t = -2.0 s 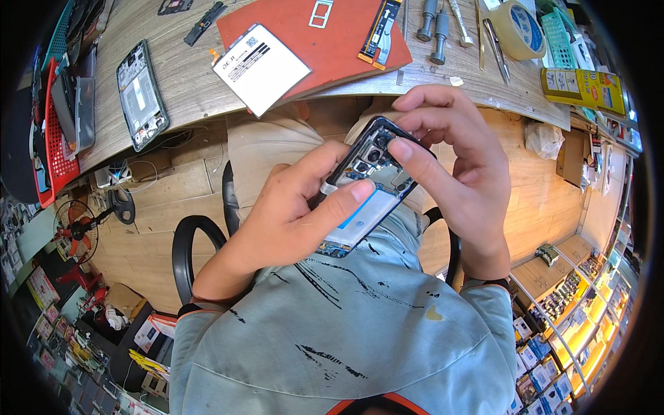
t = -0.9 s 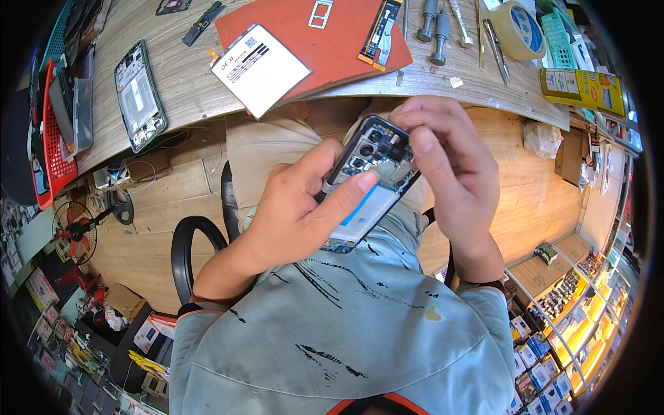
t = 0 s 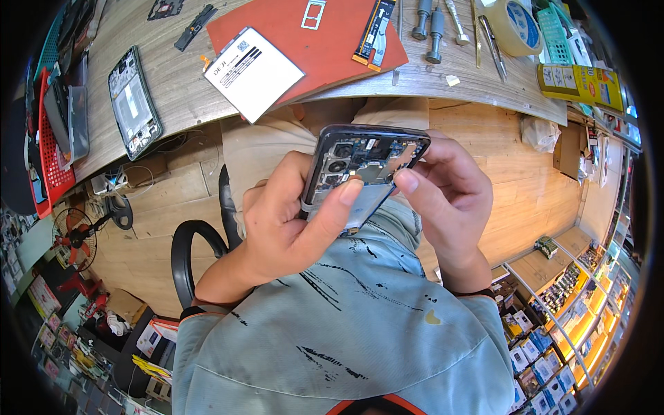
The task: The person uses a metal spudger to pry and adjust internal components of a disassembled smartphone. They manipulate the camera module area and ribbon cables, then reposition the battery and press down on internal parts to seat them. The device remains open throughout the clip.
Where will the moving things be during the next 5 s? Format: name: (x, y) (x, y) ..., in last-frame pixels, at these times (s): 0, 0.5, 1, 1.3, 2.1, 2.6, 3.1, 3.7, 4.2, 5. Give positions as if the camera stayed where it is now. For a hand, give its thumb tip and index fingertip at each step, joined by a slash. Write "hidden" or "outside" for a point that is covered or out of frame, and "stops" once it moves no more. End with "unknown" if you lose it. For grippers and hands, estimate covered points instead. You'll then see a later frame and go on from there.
opened smartphone with exposed cameras and circuit board: (361, 179) (366, 185) (375, 194) (377, 194) (376, 194) (371, 186) (375, 189) (371, 190) (378, 193) (381, 194)
left hand: (354, 186)/(334, 177) (357, 196)/(336, 179) (362, 206)/(341, 184) (363, 209)/(342, 188) (364, 211)/(343, 187) (363, 206)/(338, 189) (367, 204)/(339, 190) (364, 208)/(331, 194) (366, 212)/(341, 192) (367, 212)/(345, 193)
right hand: (394, 186)/(401, 151) (395, 193)/(408, 155) (403, 202)/(414, 165) (405, 200)/(414, 166) (400, 203)/(415, 167) (406, 196)/(413, 161) (410, 194)/(416, 164) (406, 195)/(414, 166) (416, 199)/(417, 170) (419, 199)/(419, 171)

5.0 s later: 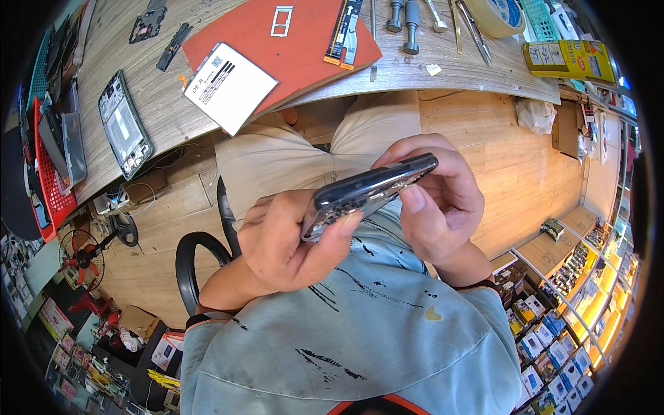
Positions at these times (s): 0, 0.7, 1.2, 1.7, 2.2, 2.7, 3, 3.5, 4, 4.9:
opened smartphone with exposed cameras and circuit board: (365, 193) (360, 187) (339, 176) (341, 177) (345, 174) (352, 176) (350, 177) (353, 180) (350, 180) (347, 178)
left hand: (353, 212)/(329, 195) (348, 200)/(326, 185) (326, 176)/(325, 159) (327, 178)/(321, 169) (338, 181)/(318, 175) (345, 187)/(323, 178) (345, 186)/(324, 175) (345, 186)/(326, 178) (344, 188)/(326, 177) (339, 182)/(322, 176)
right hand: (405, 194)/(402, 167) (396, 190)/(400, 158) (387, 193)/(384, 156) (383, 191)/(383, 168) (385, 188)/(381, 162) (389, 189)/(390, 170) (391, 190)/(396, 175) (402, 190)/(394, 173) (390, 190)/(400, 184) (396, 188)/(390, 173)

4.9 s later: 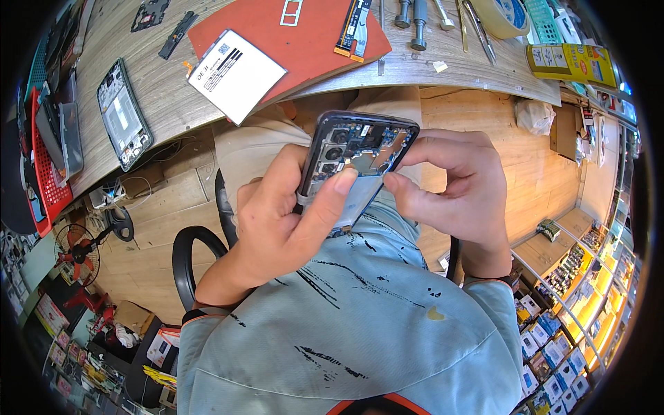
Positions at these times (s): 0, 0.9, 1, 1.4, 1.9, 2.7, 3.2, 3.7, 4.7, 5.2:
opened smartphone with exposed cameras and circuit board: (353, 171) (355, 170) (353, 170) (343, 175) (341, 174) (337, 177) (334, 169) (324, 177) (325, 176) (321, 170)
gold metal spudger: (463, 19) (463, 19) (463, 19) (463, 19) (463, 19) (463, 19) (463, 19) (463, 19) (563, 135) (430, 221)
left hand: (346, 175)/(328, 169) (350, 180)/(328, 173) (348, 180)/(327, 172) (330, 162)/(334, 142) (327, 161)/(332, 133) (362, 176)/(343, 141) (358, 168)/(337, 135) (345, 167)/(336, 135) (342, 161)/(340, 136) (335, 155)/(333, 144)
right hand: (401, 183)/(396, 167) (394, 178)/(397, 170) (393, 177)/(396, 169) (394, 187)/(389, 171) (393, 192)/(388, 173) (394, 187)/(398, 151) (384, 185)/(387, 163) (471, 36)/(476, 24) (572, 130)/(549, 83) (397, 252)/(420, 203)

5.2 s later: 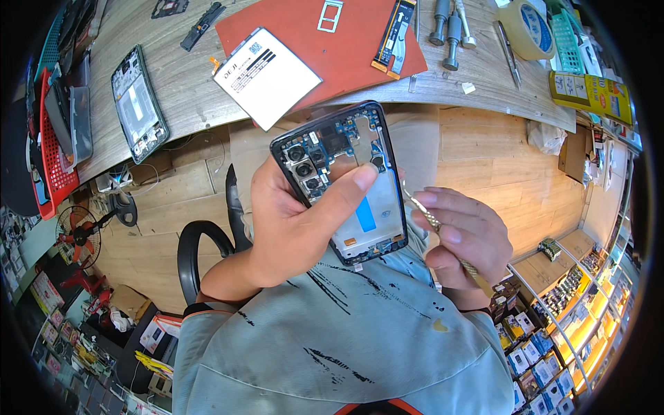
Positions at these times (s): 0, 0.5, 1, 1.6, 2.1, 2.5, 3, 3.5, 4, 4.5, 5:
gold metal spudger: (448, 243) (438, 231) (434, 228) (438, 237) (456, 215) (452, 225) (458, 220) (453, 223) (438, 242) (447, 240) (463, 222)
left hand: (362, 169)/(361, 158) (365, 168)/(364, 159) (365, 170)/(364, 158) (369, 173)/(364, 164) (365, 172)/(363, 162) (361, 166)/(347, 145) (364, 170)/(345, 150) (366, 174)/(351, 157) (369, 174)/(353, 155) (371, 175)/(355, 160) (379, 185)/(358, 153)
right hand: (413, 269)/(441, 225) (405, 259)/(423, 216) (410, 252)/(421, 214) (411, 235)/(425, 218) (431, 225)/(443, 186) (428, 231)/(439, 204) (450, 234)/(451, 199) (436, 231)/(442, 201) (397, 239)/(403, 226) (413, 236)/(425, 217) (441, 228)/(440, 197)

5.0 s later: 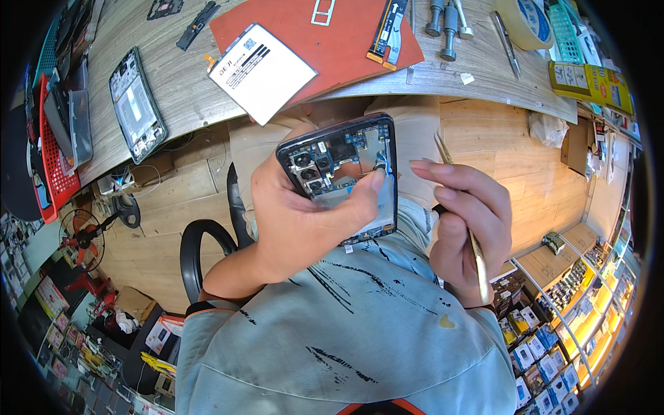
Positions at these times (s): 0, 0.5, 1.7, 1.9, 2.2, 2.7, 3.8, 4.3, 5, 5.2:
opened smartphone with exposed cameras and circuit board: (348, 181) (348, 185) (351, 186) (351, 185) (350, 187) (353, 191) (360, 196) stops
gold metal spudger: (466, 216) (440, 209) (441, 204) (441, 205) (442, 206) (440, 201) (436, 212) (438, 213) (441, 213) (441, 207)
left hand: (379, 179)/(357, 147) (377, 188)/(357, 150) (383, 185)/(361, 152) (382, 185)/(360, 152) (383, 186)/(359, 151) (386, 200)/(359, 171) (393, 204)/(360, 184) (390, 211)/(360, 190) stops
right hand: (443, 221)/(442, 190) (412, 198)/(417, 180) (409, 197)/(417, 177) unknown

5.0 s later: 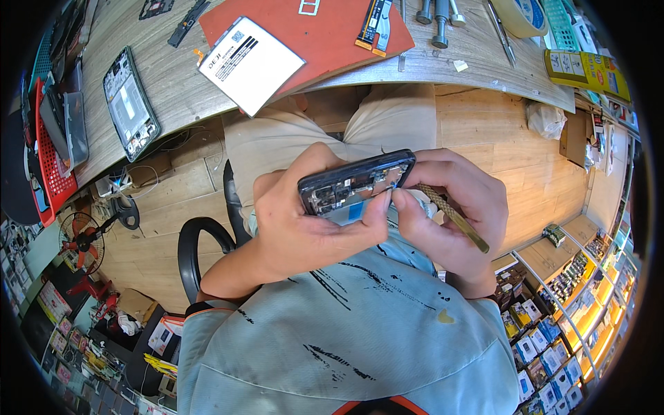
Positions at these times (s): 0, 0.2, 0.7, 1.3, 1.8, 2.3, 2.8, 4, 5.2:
opened smartphone with exposed cameras and circuit board: (357, 192) (356, 191) (350, 189) (338, 179) (335, 180) (339, 185) (342, 187) (338, 184) (343, 178)
gold metal spudger: (438, 202) (437, 196) (438, 197) (430, 190) (429, 184) (435, 187) (438, 189) (428, 197) (429, 190)
left hand: (383, 202)/(356, 181) (381, 202)/(357, 179) (381, 198)/(355, 178) (376, 186)/(345, 164) (371, 188)/(340, 164) (373, 196)/(343, 175) (377, 198)/(347, 178) (372, 188)/(351, 167) (379, 184)/(356, 150)
right hand: (400, 202)/(404, 181) (396, 201)/(405, 182) (397, 200)/(403, 184) (390, 194)/(393, 177) (387, 191)/(395, 175) (391, 195)/(401, 178) (395, 203)/(402, 180) (388, 196)/(397, 179) (392, 189)/(399, 170)

